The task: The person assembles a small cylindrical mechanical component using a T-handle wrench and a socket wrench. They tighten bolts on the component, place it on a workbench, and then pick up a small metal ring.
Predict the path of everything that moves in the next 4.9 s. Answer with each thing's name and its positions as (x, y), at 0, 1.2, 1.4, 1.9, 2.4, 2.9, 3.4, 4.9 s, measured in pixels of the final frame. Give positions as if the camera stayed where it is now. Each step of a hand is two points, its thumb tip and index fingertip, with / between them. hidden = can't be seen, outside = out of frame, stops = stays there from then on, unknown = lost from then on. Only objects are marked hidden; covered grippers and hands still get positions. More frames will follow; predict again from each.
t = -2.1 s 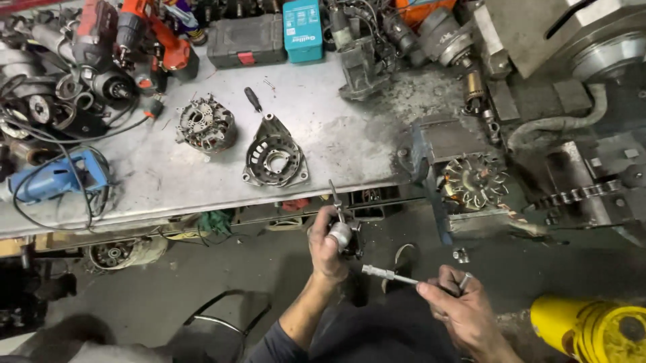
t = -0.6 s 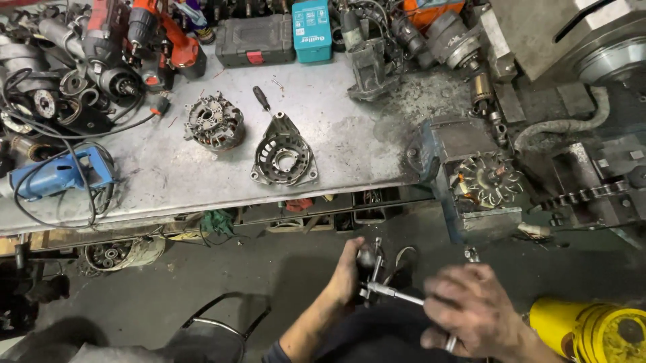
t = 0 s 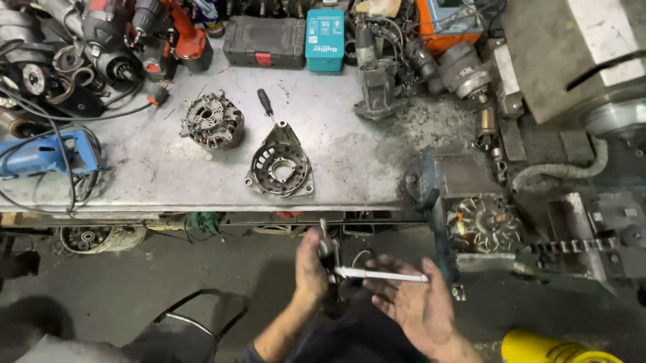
small metal bearing puller: (331, 257) (288, 162) (299, 164) (297, 164) (278, 163) (256, 136) (252, 140) (265, 151)
T-handle socket wrench: (384, 275) (360, 147) (360, 147) (360, 147) (367, 157) (312, 194) (310, 205) (355, 160)
short steel socket: (324, 250) hidden hidden (286, 145) (269, 146) (239, 133) (229, 143) (256, 136)
left hand: (315, 235)/(327, 247) (274, 135)/(290, 136) (287, 144)/(293, 144) (288, 135)/(300, 151) (265, 129)/(288, 147) (234, 132)/(262, 136) (225, 152)/(259, 145) (250, 124)/(279, 137)
right hand: (424, 260)/(385, 264) (323, 173)/(326, 177) (310, 183)/(307, 189) (310, 180)/(313, 182) (366, 167)/(374, 165) (319, 193)/(312, 193) (321, 202)/(307, 204) (356, 168)/(359, 161)

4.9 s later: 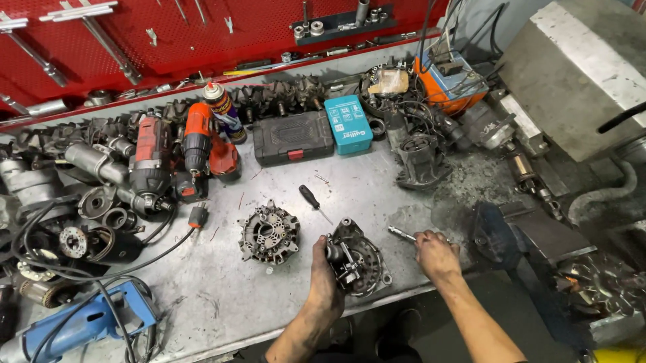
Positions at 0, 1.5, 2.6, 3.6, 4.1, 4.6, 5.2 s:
small metal bearing puller: (343, 264) (383, 259) (377, 251) (390, 259) (367, 193) (368, 198) (368, 198)
short steel socket: (334, 253) (380, 247) (423, 211) (415, 220) stops
dark round bearing: hidden hidden hidden hidden hidden (457, 278) (406, 229)
left hand: (321, 239)/(352, 244) (372, 226)/(379, 236) (380, 261)/(379, 240) (382, 244)/(383, 239) (372, 183)/(367, 181) (332, 170)/(332, 172) (355, 182)/(351, 179)
right hand: (419, 248)/(418, 240) (391, 286)/(384, 273) (418, 209)/(425, 204) (407, 282)/(409, 268) (425, 230)/(434, 229) (446, 272)/(450, 270) (397, 233)/(402, 228)

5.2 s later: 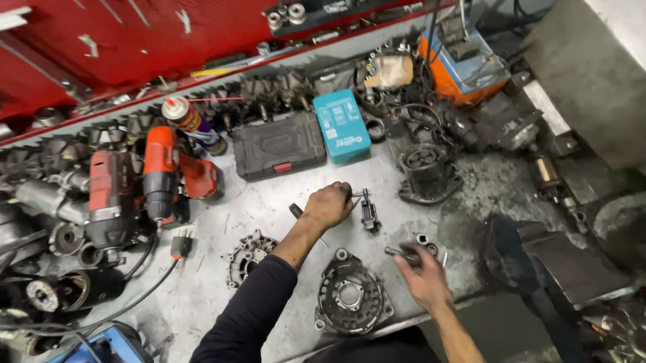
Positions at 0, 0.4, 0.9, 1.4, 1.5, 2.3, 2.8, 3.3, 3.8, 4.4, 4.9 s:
small shiny metal ring: (431, 250) (431, 250) (431, 250) (431, 250) (431, 250) (431, 250) (431, 250) (431, 250) (431, 250) (431, 250) (450, 283)
dark round bearing: (410, 255) (408, 276) (407, 264) (404, 251) (417, 264) (402, 215) (395, 214) (388, 214) (380, 213) (441, 306) outside
teal box with hinged lid: (341, 124) (341, 124) (341, 124) (341, 124) (341, 124) (338, 114) (335, 108) (341, 98) (338, 111) (339, 114) (338, 118)
left hand: (350, 203)/(345, 196) (354, 213)/(347, 207) (356, 215)/(340, 210) (349, 166)/(347, 130) (348, 156)/(359, 119) (342, 143)/(369, 120) (342, 128)/(364, 108) (330, 106)/(346, 82) (340, 137)/(349, 109) (346, 139)/(356, 128) (433, 246)/(435, 241)
right hand: (400, 262)/(405, 253) (395, 277)/(395, 272) (405, 243)/(387, 244) (409, 247)/(402, 248) (418, 262)/(411, 261) (404, 205)/(401, 216) (329, 148)/(364, 132) (348, 138)/(358, 130) (368, 213)/(373, 199) (428, 305)/(427, 296) outside

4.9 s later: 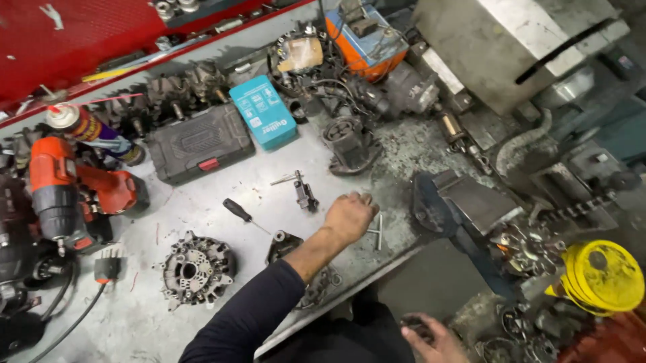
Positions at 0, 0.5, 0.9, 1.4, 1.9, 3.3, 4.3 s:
small shiny metal ring: (400, 242) (444, 278) (485, 312) outside outside outside hidden
dark round bearing: (418, 329) (428, 333) (510, 322) outside outside outside hidden
left hand: (368, 214)/(370, 209) (375, 223)/(369, 220) (435, 315)/(434, 303) outside/(491, 351) outside outside outside
right hand: (408, 331)/(407, 319) (422, 337)/(418, 321) (502, 326)/(493, 300) outside/(501, 354) outside outside outside

